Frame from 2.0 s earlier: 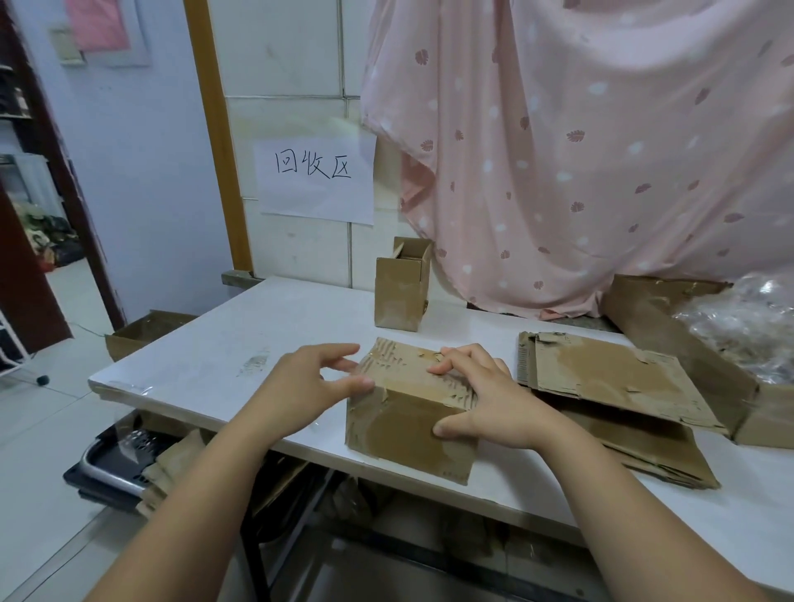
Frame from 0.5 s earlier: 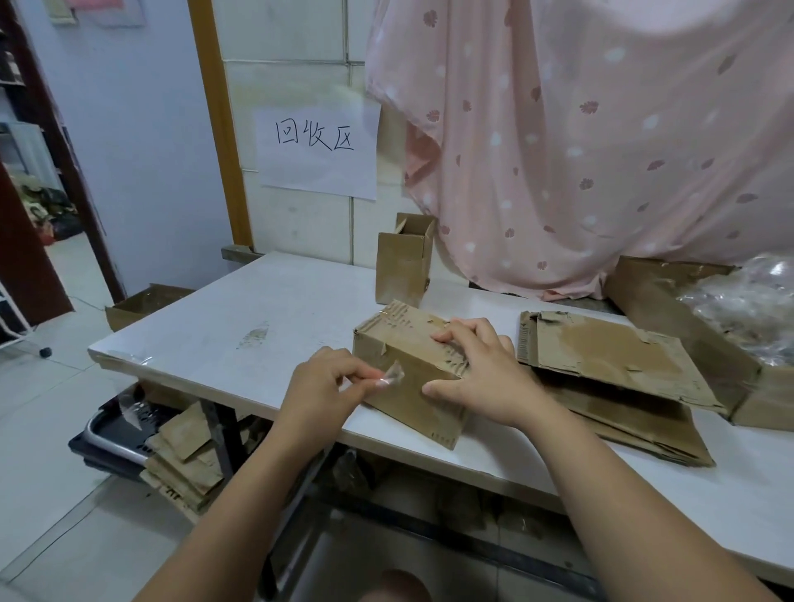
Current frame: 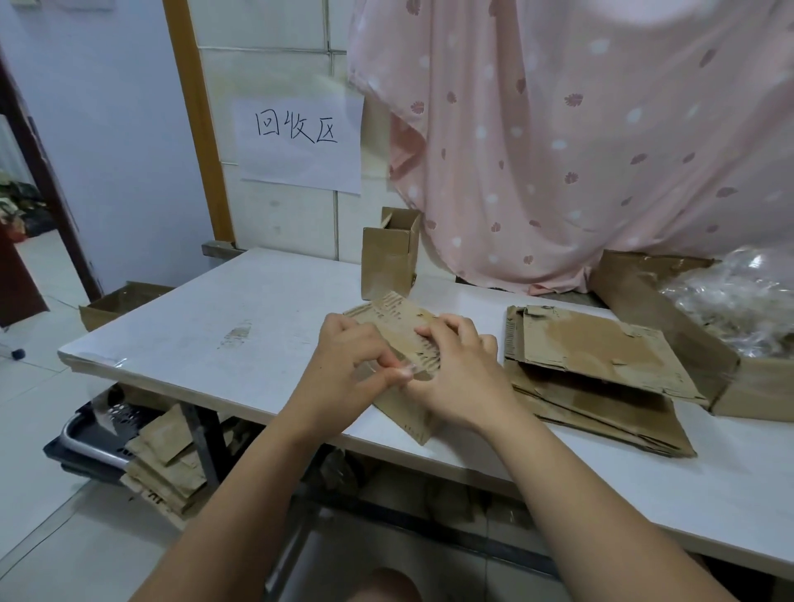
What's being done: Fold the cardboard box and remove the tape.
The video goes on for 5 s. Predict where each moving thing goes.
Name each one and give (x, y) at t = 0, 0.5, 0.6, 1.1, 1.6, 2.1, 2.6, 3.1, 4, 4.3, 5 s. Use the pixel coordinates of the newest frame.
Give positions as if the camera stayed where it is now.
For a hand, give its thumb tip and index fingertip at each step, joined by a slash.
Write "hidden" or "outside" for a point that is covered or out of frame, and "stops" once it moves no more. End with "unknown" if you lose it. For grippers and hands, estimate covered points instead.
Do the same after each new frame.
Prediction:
small brown cardboard box: (399, 360) (410, 364) (410, 364) (410, 365) (411, 366) (411, 365) (413, 366) (412, 367) (405, 369) (393, 372) (374, 387)
strip of clear tape: (411, 370) hidden hidden hidden hidden hidden hidden hidden (386, 334) (364, 297) (340, 325)
left hand: (416, 373)/(404, 379) (374, 344)/(357, 392) (363, 359)/(360, 377) (401, 407)/(393, 353) (402, 367)/(390, 358) (409, 382)/(392, 357) (404, 337)/(387, 356) (412, 331)/(408, 346) (369, 311)/(376, 334) (332, 272)/(346, 290) (356, 325)/(310, 327)
right hand: (392, 369)/(412, 318) (406, 385)/(410, 322) (407, 386)/(411, 323) (439, 393)/(411, 333) (439, 395)/(412, 334) (435, 394)/(411, 333) (412, 385)/(412, 331) (438, 347)/(413, 332) (397, 342)/(413, 320) (401, 361)/(415, 316) (364, 379)/(392, 351)

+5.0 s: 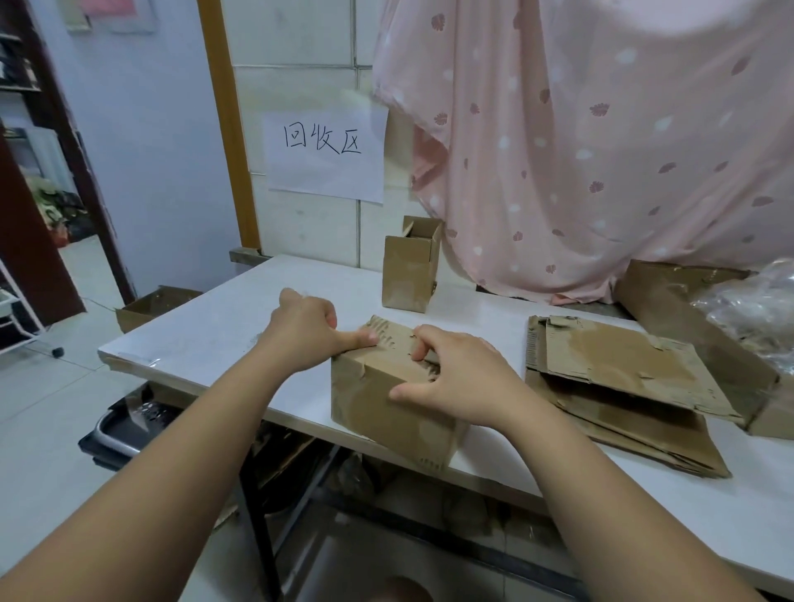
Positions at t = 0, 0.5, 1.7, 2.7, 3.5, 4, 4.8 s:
small brown cardboard box: (395, 395) (403, 391) (414, 406) (415, 374) (418, 369) (421, 368) (438, 368)
strip of clear tape: (362, 333) (346, 350) (409, 303) (688, 298) hidden hidden hidden
left hand: (378, 332)/(333, 334) (336, 345)/(318, 348) (420, 299)/(408, 224) (520, 351)/(500, 317) (507, 334)/(497, 315) (484, 329)/(489, 298) (468, 336)/(430, 329)
right hand: (385, 386)/(413, 359) (397, 397)/(384, 333) (393, 362)/(408, 315) (704, 305)/(702, 288) (767, 351)/(781, 354) (625, 287)/(614, 272) (482, 334)/(491, 320)

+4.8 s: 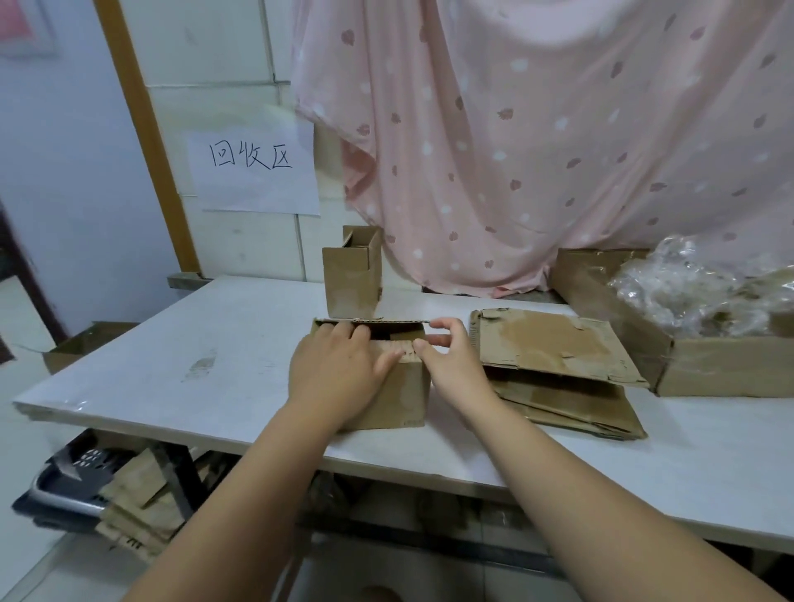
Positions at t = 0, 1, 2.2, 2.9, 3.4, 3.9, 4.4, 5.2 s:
small brown cardboard box: (376, 372) (367, 366) (394, 364) (363, 367) (338, 362) (454, 306) (560, 292) (537, 347)
left hand: (398, 338)/(366, 335) (358, 385)/(347, 386) (338, 363)/(336, 349) (304, 341)/(329, 351) (308, 369)/(294, 354) (356, 319)/(341, 301) (532, 377)/(522, 348) (501, 382)/(506, 372)
right hand: (414, 334)/(423, 319) (390, 371)/(383, 338) (413, 399)/(399, 376) (424, 375)/(408, 366) (402, 376)/(392, 368) (536, 298)/(539, 278) (617, 316)/(618, 299) (514, 380)/(559, 383)

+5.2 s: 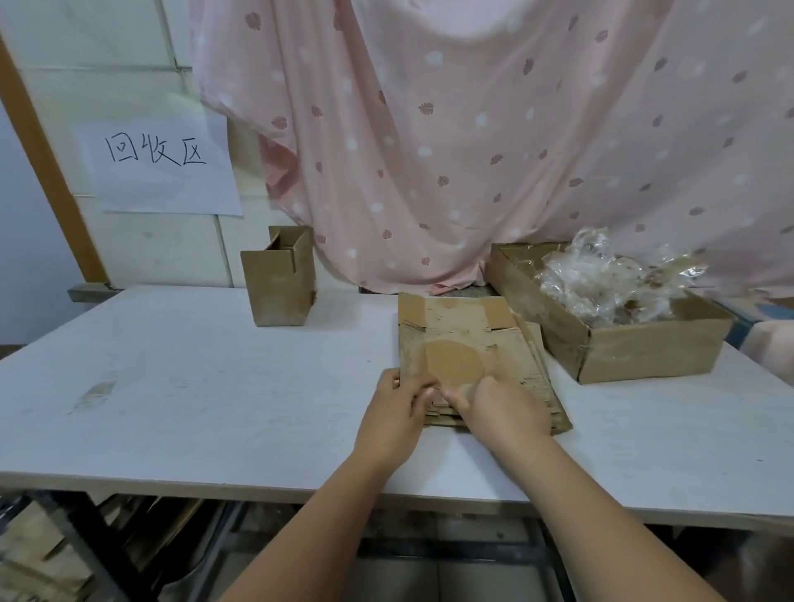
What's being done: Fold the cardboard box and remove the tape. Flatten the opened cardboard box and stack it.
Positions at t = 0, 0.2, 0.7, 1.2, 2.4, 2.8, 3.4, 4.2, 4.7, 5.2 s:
small brown cardboard box: (462, 348) (455, 347) (426, 330) (410, 310) (410, 295) stops
stack of flattened cardboard: (481, 379) (474, 376) (431, 359) (404, 322) (396, 328) stops
taped cardboard box with open flaps: (279, 278) (279, 278) (279, 278) (279, 278) (280, 269) (234, 288) (298, 360) (390, 431) (418, 452) (416, 437)
left hand: (430, 386)/(436, 373) (432, 389)/(431, 375) (407, 374)/(402, 351) (372, 339)/(342, 306) (304, 295)/(242, 283) (235, 311)/(223, 320) (212, 330)/(287, 331) (293, 362)/(314, 381) (340, 375)/(359, 397) (336, 346)/(376, 345)
right hand: (444, 381)/(489, 380) (447, 384)/(492, 373) (451, 361)/(480, 340) (451, 332)/(456, 313) (354, 362)/(357, 370) (362, 358)/(362, 369) (434, 295)/(386, 306) (447, 362)/(406, 326) (497, 388)/(445, 375) (459, 373)/(430, 363)

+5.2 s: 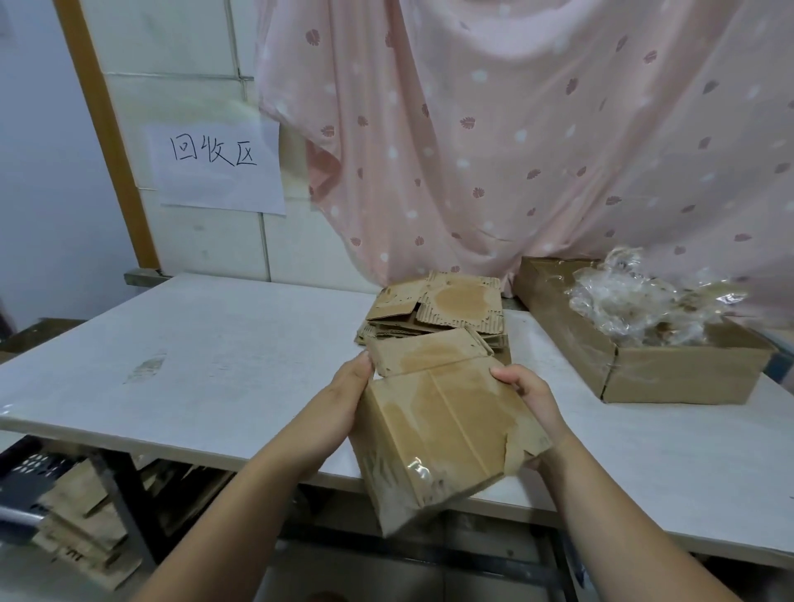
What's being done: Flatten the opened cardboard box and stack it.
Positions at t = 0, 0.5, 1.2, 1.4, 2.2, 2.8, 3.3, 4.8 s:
taped cardboard box with open flaps: (444, 425) (440, 412) (446, 407) (429, 382) (413, 409) (415, 409) (415, 409) (407, 408)
left hand: (370, 340)/(406, 344) (382, 344)/(389, 343) (380, 354)/(397, 354) (356, 338)/(394, 371) (356, 344)/(360, 360) (332, 321)/(335, 337) (349, 349)/(339, 352) (293, 334)/(330, 351)
right hand: (484, 377)/(456, 365) (476, 367)/(452, 369) (479, 350)/(465, 367) (506, 315)/(472, 318) (431, 360)/(417, 345) (435, 362)/(423, 343) (432, 363)/(420, 344) (427, 362)/(420, 342)

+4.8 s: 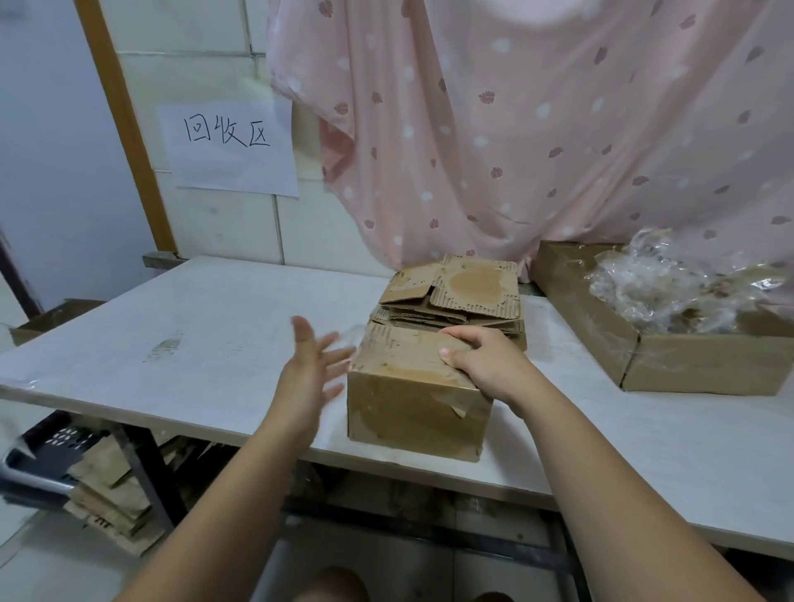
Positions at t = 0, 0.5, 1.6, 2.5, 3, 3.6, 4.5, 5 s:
left hand: (305, 315)/(343, 334) (347, 341)/(361, 365) (331, 335)/(328, 314) (344, 352)/(354, 353) (344, 342)/(350, 335) (346, 339)/(356, 351) (329, 305)/(339, 292) (338, 289)/(334, 273)

